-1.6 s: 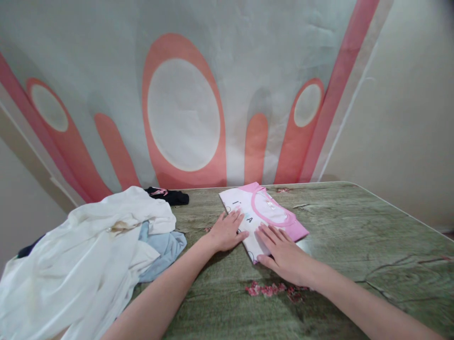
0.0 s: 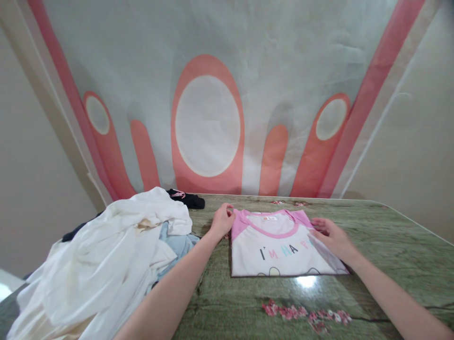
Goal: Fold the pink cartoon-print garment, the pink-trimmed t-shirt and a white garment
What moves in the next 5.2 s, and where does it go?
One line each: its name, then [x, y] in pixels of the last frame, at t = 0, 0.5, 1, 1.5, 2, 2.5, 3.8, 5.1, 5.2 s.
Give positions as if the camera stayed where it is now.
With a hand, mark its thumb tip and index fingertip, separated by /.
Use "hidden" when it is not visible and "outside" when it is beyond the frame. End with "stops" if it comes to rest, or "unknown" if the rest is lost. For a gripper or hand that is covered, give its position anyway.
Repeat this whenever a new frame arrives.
left hand: [234, 215]/[234, 208] [243, 216]/[237, 205] [240, 214]/[244, 211] [239, 218]/[235, 206] [240, 243]/[237, 225] [243, 244]/[236, 224] [243, 258]/[246, 243] [313, 257]/[314, 243] [307, 251]/[310, 240]
right hand: [312, 230]/[313, 222] [308, 221]/[309, 217] [304, 217]/[306, 220] [307, 222]/[309, 226] [320, 246]/[316, 246] [325, 250]/[322, 251] [331, 257]/[327, 244] [339, 246]/[338, 266] [330, 240]/[327, 260]

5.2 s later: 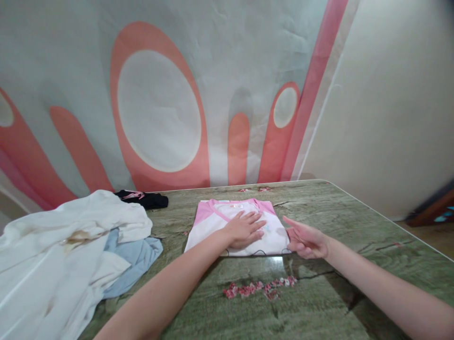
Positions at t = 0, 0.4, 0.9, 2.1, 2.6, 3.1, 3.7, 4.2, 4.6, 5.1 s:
pink-trimmed white t-shirt: [238, 227] [234, 220] [236, 224] [239, 228] [240, 228] [237, 229] [250, 232] stops
left hand: [263, 235]/[267, 224] [257, 232]/[263, 218] [262, 233]/[264, 218] [240, 266]/[245, 242] [297, 269]/[292, 242] [271, 255]/[268, 233] [229, 263]/[232, 241] [210, 217]/[206, 211] [210, 215]/[210, 213] [211, 217]/[208, 208]
right hand: [283, 221]/[279, 239] [273, 235]/[274, 242] [288, 239]/[289, 241] [274, 203]/[272, 205] [269, 201]/[268, 201] [260, 204]/[260, 195] [262, 213]/[259, 199] [228, 228]/[225, 215] [231, 230]/[228, 220] [230, 232]/[226, 221]

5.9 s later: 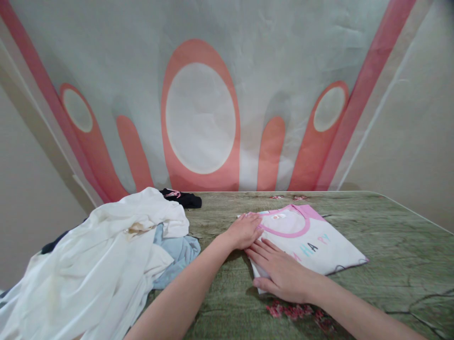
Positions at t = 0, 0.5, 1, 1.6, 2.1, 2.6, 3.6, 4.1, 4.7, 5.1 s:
pink-trimmed white t-shirt: [298, 244] [289, 247] [293, 258] [296, 259] [298, 259] [301, 257] [299, 239] [298, 240] [304, 241] [302, 243]
left hand: [263, 230]/[264, 220] [260, 230]/[252, 209] [246, 229]/[244, 221] [249, 243]/[246, 242] [248, 235]/[248, 235] [256, 251]/[261, 230] [280, 264]/[281, 239] [294, 272]/[291, 244] [294, 266]/[290, 244] [307, 273]/[303, 249]
right hand: [256, 288]/[245, 253] [298, 227]/[298, 213] [301, 238]/[300, 222] [298, 222]/[304, 210] [299, 260]/[300, 238] [303, 265]/[306, 245] [301, 241]/[297, 225] [307, 242]/[306, 228] [314, 246]/[310, 228] [315, 247]/[315, 231]

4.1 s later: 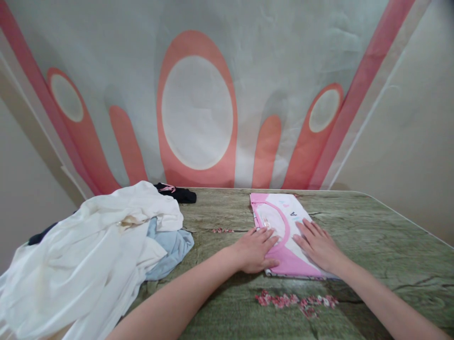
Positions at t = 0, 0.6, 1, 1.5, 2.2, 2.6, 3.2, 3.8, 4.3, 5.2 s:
pink-trimmed white t-shirt: [289, 235] [293, 236] [292, 238] [296, 247] [278, 244] [278, 244] [275, 242] [270, 242] [268, 241] [270, 247]
left hand: [283, 264]/[282, 238] [283, 259]/[280, 239] [294, 264]/[293, 243] [278, 249]/[269, 250] [276, 254]/[271, 230] [277, 256]/[272, 230] [265, 249]/[260, 220] [311, 269]/[302, 238] [322, 265]/[306, 235] [273, 271]/[269, 244]
right hand: [297, 237]/[297, 224] [303, 241]/[300, 224] [304, 242]/[305, 227] [294, 258]/[307, 263] [293, 249]/[288, 230] [279, 236]/[276, 219] [298, 243]/[294, 222] [304, 215]/[299, 214] [294, 213]/[293, 215] [254, 210]/[256, 211]

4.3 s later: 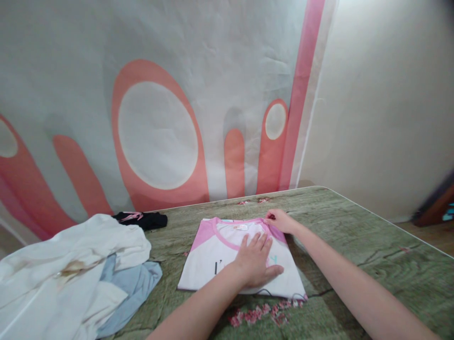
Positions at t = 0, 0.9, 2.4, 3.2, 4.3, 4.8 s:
pink-trimmed white t-shirt: [242, 255] [231, 264] [228, 267] [234, 263] [254, 254] [263, 257]
left hand: [286, 269]/[274, 241] [240, 289]/[239, 259] [231, 282]/[228, 251] [209, 254]/[209, 238] [216, 257]/[217, 244] [228, 279]/[233, 257]
right hand: [265, 219]/[265, 222] [227, 225]/[229, 225] [268, 329]/[247, 289] [274, 278]/[267, 251] [257, 261]/[261, 240] [283, 251]/[276, 232]

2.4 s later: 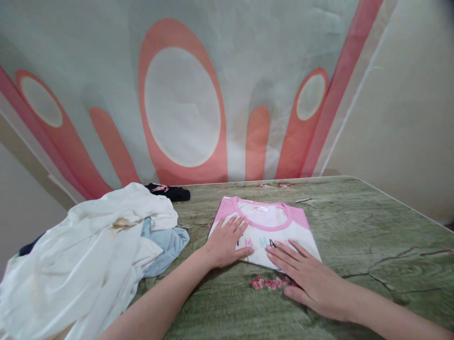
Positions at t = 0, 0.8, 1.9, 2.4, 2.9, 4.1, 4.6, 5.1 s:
pink-trimmed white t-shirt: [261, 235] [263, 234] [285, 228] [295, 231] [303, 231] [344, 199] [347, 195] [346, 192]
left hand: [253, 251]/[249, 225] [231, 226]/[230, 212] [238, 228]/[238, 218] [251, 248]/[255, 230] [257, 203]/[252, 209] unknown
right hand: [289, 292]/[270, 258] [293, 253]/[287, 230] [277, 237]/[281, 220] [305, 232]/[297, 214] [334, 218]/[332, 220] [369, 189]/[371, 185] [343, 199]/[351, 195] [347, 197]/[353, 192]

